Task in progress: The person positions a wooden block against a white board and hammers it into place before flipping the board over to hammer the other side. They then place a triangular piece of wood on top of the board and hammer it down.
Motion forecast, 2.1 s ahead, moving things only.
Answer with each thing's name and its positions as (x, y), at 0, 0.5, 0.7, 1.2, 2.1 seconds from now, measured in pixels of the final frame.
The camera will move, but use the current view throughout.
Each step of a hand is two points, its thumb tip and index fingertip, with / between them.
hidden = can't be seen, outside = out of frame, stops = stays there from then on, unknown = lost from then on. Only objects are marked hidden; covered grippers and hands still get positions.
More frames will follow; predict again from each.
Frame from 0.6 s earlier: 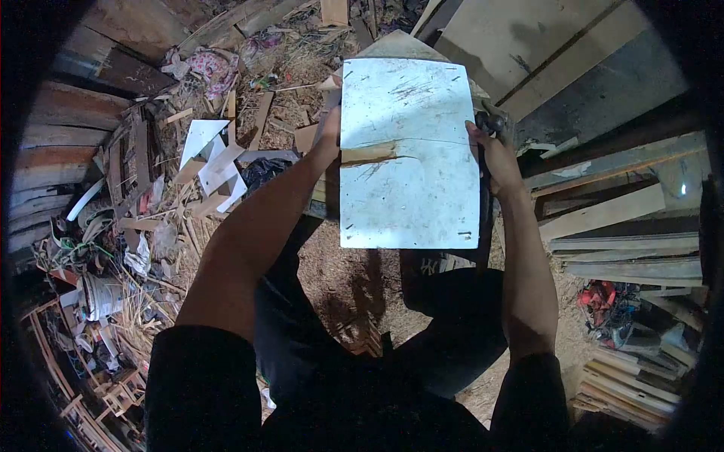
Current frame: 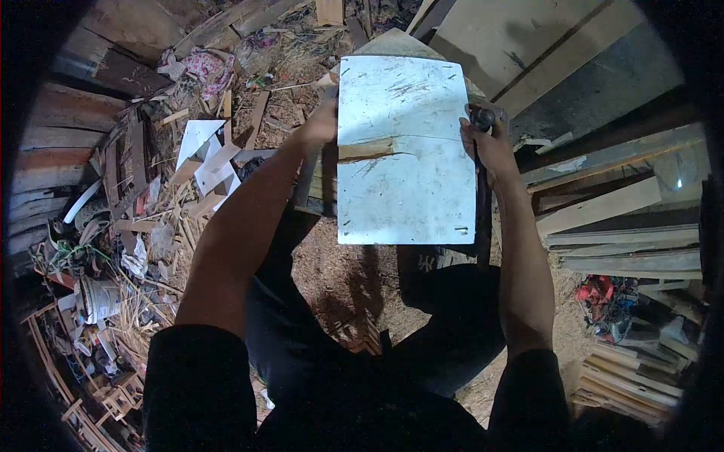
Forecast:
dark-handled hammer: (485, 167) (484, 169) (485, 171) (486, 172) (489, 132)
left hand: (350, 102)/(361, 98) (383, 81)/(368, 87) (376, 85)/(362, 90) (378, 81)/(372, 90) (376, 82)/(373, 85)
right hand: (463, 124)/(469, 112) (467, 124)/(467, 111) (468, 123)/(472, 112) (472, 120)/(469, 114) (466, 103)/(480, 73)

